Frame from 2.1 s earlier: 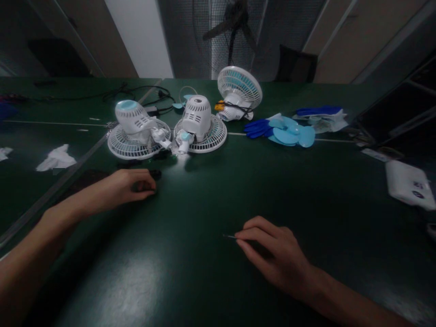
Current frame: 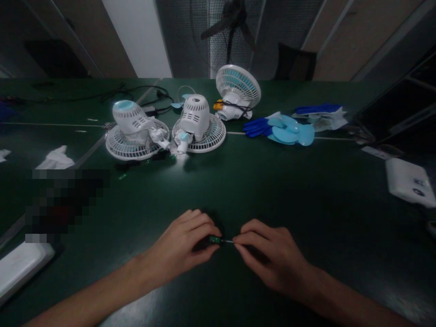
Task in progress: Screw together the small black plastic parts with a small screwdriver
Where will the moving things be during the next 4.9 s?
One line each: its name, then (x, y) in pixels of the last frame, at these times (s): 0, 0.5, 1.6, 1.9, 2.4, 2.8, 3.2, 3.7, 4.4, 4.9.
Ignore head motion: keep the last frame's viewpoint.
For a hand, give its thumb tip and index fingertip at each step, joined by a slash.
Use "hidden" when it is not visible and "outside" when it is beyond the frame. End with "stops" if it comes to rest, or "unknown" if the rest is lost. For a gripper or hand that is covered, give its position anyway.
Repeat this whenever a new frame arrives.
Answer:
small screwdriver: (245, 245) (241, 249) (247, 242) (246, 242) (246, 242) (245, 242) (244, 241) (244, 246) (238, 254) (245, 249)
small black plastic part: (214, 241) (218, 246) (153, 174) (154, 175) (154, 175) (155, 174) (169, 187) (217, 241) (218, 245) (219, 249)
tiny green circuit board: (215, 240) (219, 245) (154, 189) (141, 178) (149, 171) (153, 171) (165, 185) (217, 240) hidden hidden
left hand: (215, 247)/(219, 240) (221, 252)/(225, 246) (152, 177)/(155, 171) (143, 181)/(139, 176) (145, 174)/(146, 171) (151, 174)/(152, 168) (167, 191)/(169, 185) (212, 246)/(217, 238) (215, 250)/(221, 243) (205, 253)/(220, 250)
right hand: (242, 246)/(235, 246) (240, 250)/(232, 251) (244, 243)/(236, 241) (243, 245)/(236, 243) (243, 244)/(236, 243) (243, 243)/(235, 242) (242, 244)/(235, 242) (241, 246)/(234, 246) (238, 255)/(228, 253) (243, 249)/(234, 248)

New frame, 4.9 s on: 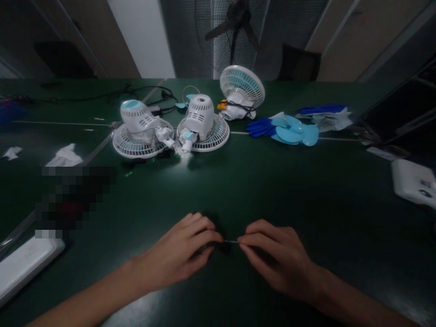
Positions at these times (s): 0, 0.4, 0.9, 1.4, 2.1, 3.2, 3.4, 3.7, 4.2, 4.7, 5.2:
small black plastic part: (223, 245) (174, 177) (163, 170) (163, 170) (193, 198) (225, 243) (213, 230) (169, 174) (160, 171) (161, 171) (165, 177)
tiny green circuit board: hidden hidden (151, 179) (155, 167) (192, 196) hidden hidden hidden (149, 174) (157, 175) (165, 175)
left hand: (210, 249)/(224, 246) (166, 180)/(173, 173) (154, 184)/(150, 175) (154, 174)/(151, 169) (189, 202)/(193, 197) (215, 252)/(225, 246) (202, 233)/(214, 228) (166, 178)/(169, 172) (147, 176)/(146, 174) (159, 174)/(158, 172) (165, 183)/(165, 180)

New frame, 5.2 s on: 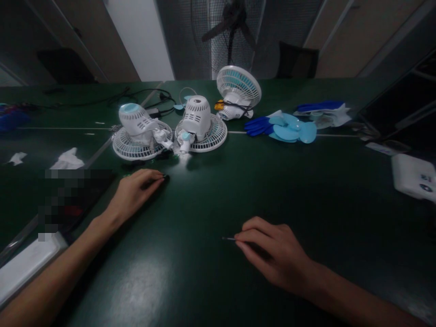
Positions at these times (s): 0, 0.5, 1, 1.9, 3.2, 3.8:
small screwdriver: (245, 243) (243, 244) (238, 251) (244, 247) stops
small black plastic part: (164, 178) (218, 239) (220, 245) (161, 171) stops
tiny green circuit board: (164, 176) (220, 238) hidden hidden hidden hidden
left hand: (164, 184)/(164, 181) (213, 244)/(218, 240) (222, 254)/(224, 243) (159, 176)/(161, 166) (163, 175)/(163, 162) (168, 164)/(173, 160)
right hand: (244, 243)/(236, 242) (243, 246)/(234, 243) (238, 253)/(228, 250) (245, 248)/(235, 246) stops

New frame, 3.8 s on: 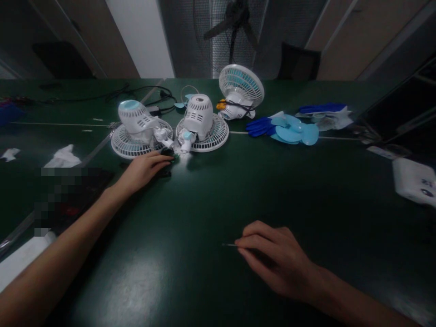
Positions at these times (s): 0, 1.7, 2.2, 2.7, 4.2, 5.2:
small screwdriver: (246, 249) (245, 251) (259, 275) (284, 314) (254, 251) (253, 249)
small black plastic part: (164, 174) (165, 173) (167, 173) (169, 176) (228, 244) (228, 246)
tiny green circuit board: hidden hidden (167, 171) (167, 176) (228, 243) hidden
left hand: (169, 163)/(174, 160) (163, 176)/(165, 171) (165, 172)/(163, 172) (172, 179)/(171, 174) (230, 251)/(233, 245) (227, 253)/(233, 247)

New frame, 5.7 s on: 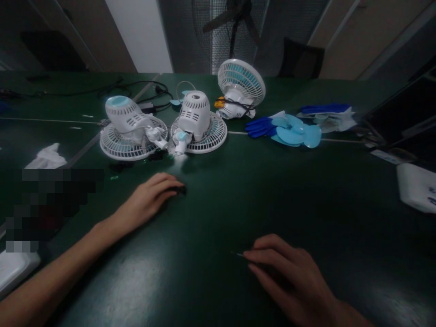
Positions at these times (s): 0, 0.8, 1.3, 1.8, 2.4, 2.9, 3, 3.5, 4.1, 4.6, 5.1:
small screwdriver: (255, 261) (257, 261) (256, 262) (256, 262) (255, 261) (255, 261) (255, 261) (253, 268) (255, 266) (250, 267) (245, 271)
small black plastic part: (180, 189) (164, 174) (164, 174) (164, 174) (166, 174) (187, 197) (211, 229) (225, 257) (226, 256) (224, 256) (225, 259)
tiny green circuit board: hidden hidden hidden (154, 172) (163, 171) (184, 196) (209, 228) (225, 256) (226, 256) (224, 255) hidden
left hand: (175, 193)/(184, 188) (153, 175)/(155, 162) (151, 176)/(154, 168) (153, 173)/(153, 171) (162, 175)/(162, 171) (187, 204)/(189, 198) (207, 232)/(210, 226) (223, 262)/(229, 256) (225, 263)/(231, 257) (224, 264)/(229, 256) (220, 263)/(230, 257)
right hand: (259, 265)/(246, 259) (258, 266)/(247, 260) (259, 265)/(246, 261) (260, 266)/(247, 260) (259, 265)/(246, 260) (257, 264)/(244, 259) (257, 265)/(244, 259) (256, 272)/(241, 267) (260, 270)/(246, 267) (257, 272)/(239, 265) (253, 280)/(233, 270)

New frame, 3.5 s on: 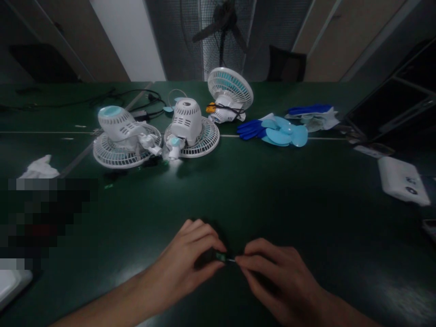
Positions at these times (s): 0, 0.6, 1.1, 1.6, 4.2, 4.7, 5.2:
small black plastic part: (221, 258) (222, 257) (220, 257) (221, 261) (166, 180) (211, 245) (217, 261)
tiny green circuit board: (221, 257) (222, 257) (220, 256) hidden hidden (209, 245) (216, 260)
left hand: (220, 263)/(225, 256) (221, 264)/(226, 257) (221, 265)/(225, 257) (217, 264)/(226, 258) (164, 183)/(163, 174) (207, 247)/(215, 242) (217, 266)/(226, 260)

